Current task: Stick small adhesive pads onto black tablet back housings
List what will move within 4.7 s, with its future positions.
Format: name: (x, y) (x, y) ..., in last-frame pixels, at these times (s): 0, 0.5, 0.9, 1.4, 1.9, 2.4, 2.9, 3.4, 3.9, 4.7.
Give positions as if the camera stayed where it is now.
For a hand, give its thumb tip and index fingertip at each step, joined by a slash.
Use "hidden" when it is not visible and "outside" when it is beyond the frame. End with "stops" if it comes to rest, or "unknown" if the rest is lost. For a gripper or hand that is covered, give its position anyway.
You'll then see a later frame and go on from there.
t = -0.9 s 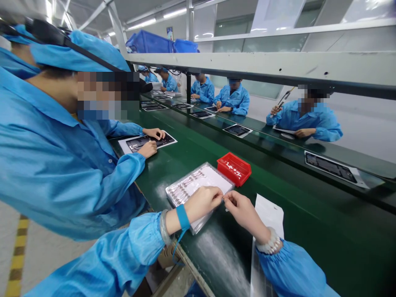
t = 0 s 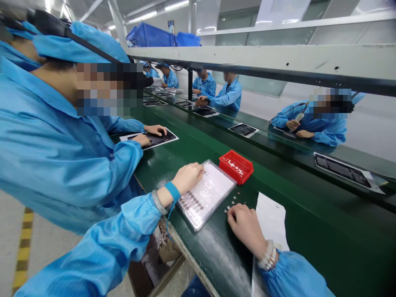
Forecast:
small coin motor with wires: hidden hidden (212, 170) (219, 184) (220, 190) (234, 191) (243, 189) (241, 189) hidden hidden
left hand: (202, 173)/(202, 174) (207, 172)/(204, 169) (213, 173)/(209, 173) (217, 182)/(221, 183) (220, 192)/(218, 192) (208, 182)/(209, 184) (212, 170)/(209, 168) (211, 170)/(210, 168) (214, 164)/(212, 159) (216, 177)/(216, 177)
right hand: (232, 213)/(230, 219) (235, 208)/(234, 215) (229, 195)/(227, 201) (216, 183)/(217, 192) (219, 191)/(219, 197) (236, 194)/(235, 195) (246, 190)/(244, 191) (245, 191)/(243, 191) (245, 192)/(243, 190) (228, 174)/(223, 181)

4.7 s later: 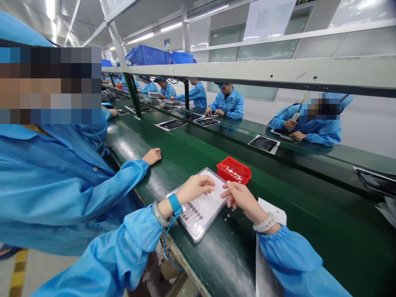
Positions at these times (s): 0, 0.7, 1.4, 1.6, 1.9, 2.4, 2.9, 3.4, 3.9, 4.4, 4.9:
small coin motor with wires: (214, 187) (215, 196) (215, 195) (215, 196) (233, 196) (219, 196) (221, 200) (244, 197) hidden hidden hidden
small coin motor with wires: hidden hidden hidden hidden hidden hidden hidden hidden hidden (214, 173) (222, 190)
left hand: (213, 188)/(213, 187) (214, 196)/(214, 197) (211, 196)/(215, 197) (212, 195)/(214, 197) (209, 191)/(212, 194) (216, 198)/(218, 203) (216, 198)/(216, 202) (202, 188)/(209, 188) (207, 175)/(205, 171) (216, 176)/(213, 174) (219, 192)/(219, 194)
right hand: (226, 183)/(221, 191) (213, 198)/(216, 199) (217, 200)/(217, 200) (217, 201)/(218, 202) (232, 199)/(234, 200) (219, 198)/(219, 201) (225, 200)/(222, 204) (249, 197)/(246, 202) (251, 199)/(249, 202) (239, 191)/(236, 195) (220, 187)/(221, 194)

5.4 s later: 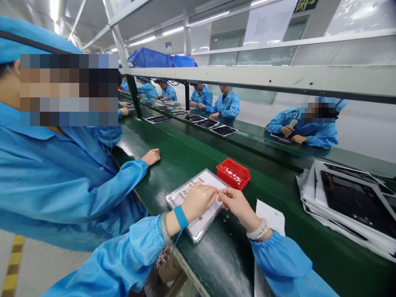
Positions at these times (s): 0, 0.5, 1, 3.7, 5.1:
stack of black tablet housings with white sheets: (346, 208) (346, 208) (346, 208) (307, 186) outside
black tablet housing on white sheet: (355, 201) (355, 201) (355, 201) (312, 172) outside
small coin motor with wires: (218, 194) (230, 194) (242, 198) hidden hidden
left hand: (215, 194)/(216, 196) (200, 185)/(202, 187) (207, 189)/(205, 191) (297, 169)/(295, 172) unknown
right hand: (217, 194)/(219, 199) (232, 196)/(232, 201) (242, 197)/(245, 197) (328, 178)/(317, 180) unknown

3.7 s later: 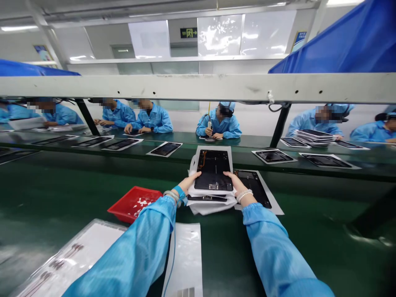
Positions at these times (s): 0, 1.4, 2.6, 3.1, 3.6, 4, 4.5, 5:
stack of black tablet housings with white sheets: (212, 183) outside (380, 293) stops
black tablet housing on white sheet: (254, 190) (254, 190) hidden outside outside stops
black tablet housing on white sheet: (213, 169) (392, 280) (384, 270) stops
left hand: (201, 171)/(203, 174) outside unknown
right hand: (222, 170)/(218, 174) outside (275, 294)/(270, 293) outside outside (198, 291)/(195, 292) (195, 291)/(194, 290) (204, 293)/outside

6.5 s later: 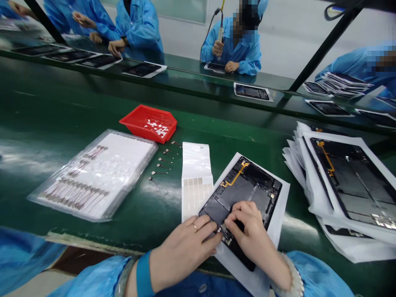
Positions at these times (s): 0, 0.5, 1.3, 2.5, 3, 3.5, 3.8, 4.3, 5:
left hand: (216, 250)/(221, 238) (215, 250)/(222, 238) (222, 242)/(223, 230) (224, 241)/(224, 228) (224, 241)/(221, 227) (224, 241)/(225, 214) (146, 172)/(147, 177) (170, 192)/(175, 193) (246, 231)/(251, 220)
right hand: (228, 219)/(228, 228) (228, 218)/(228, 227) (246, 201)/(242, 195) (238, 203)/(236, 206) (238, 203)/(236, 207) (237, 206)/(237, 208) (238, 208)/(237, 208) (238, 209)/(236, 205) (276, 209)/(276, 218)

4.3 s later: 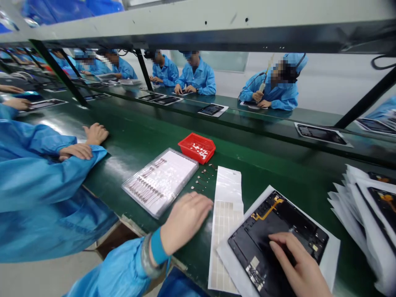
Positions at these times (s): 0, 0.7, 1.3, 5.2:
black tablet housing on white sheet: (278, 246) (282, 243) (280, 242) (237, 141)
black tablet housing on white sheet: (385, 214) (385, 214) (385, 214) (288, 263)
small coin motor with wires: hidden (317, 265) (316, 247) hidden
left hand: (208, 207)/(211, 208) (280, 275)/(286, 264) (268, 271)/(280, 276) (232, 205)/(229, 205)
right hand: (271, 246)/(268, 241) (319, 259)/(319, 272) (318, 247)/(317, 254) (259, 263)/(255, 267)

